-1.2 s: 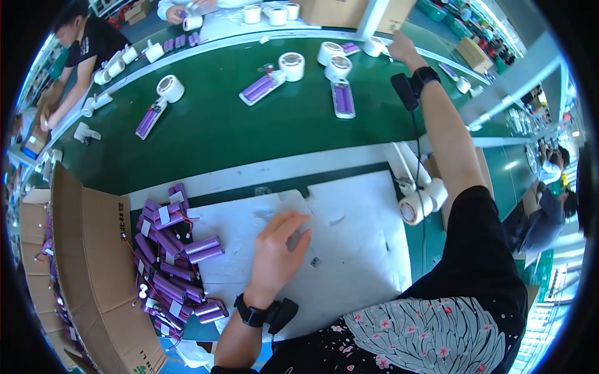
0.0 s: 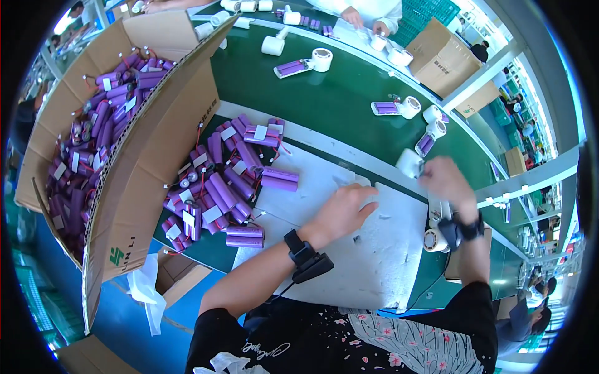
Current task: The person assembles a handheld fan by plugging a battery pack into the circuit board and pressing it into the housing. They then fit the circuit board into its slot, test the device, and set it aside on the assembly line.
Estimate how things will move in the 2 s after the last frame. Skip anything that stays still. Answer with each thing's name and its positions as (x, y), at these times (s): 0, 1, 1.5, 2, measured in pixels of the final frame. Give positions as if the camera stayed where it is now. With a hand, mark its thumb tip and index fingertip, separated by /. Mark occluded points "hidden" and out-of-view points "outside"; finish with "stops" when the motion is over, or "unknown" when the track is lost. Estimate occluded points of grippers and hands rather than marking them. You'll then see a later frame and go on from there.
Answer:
white handheld fan housing: (415, 167) (372, 243) (381, 218) (380, 220)
purple battery pack: (279, 180) (286, 187) (435, 211) (388, 250)
left hand: (374, 207)/(376, 194) (375, 241)/(376, 225) (372, 238)/(371, 229) (361, 248)/(368, 229)
right hand: (423, 181)/(428, 177) (299, 197)/(292, 174) (407, 226)/(418, 212) (369, 247)/(385, 244)

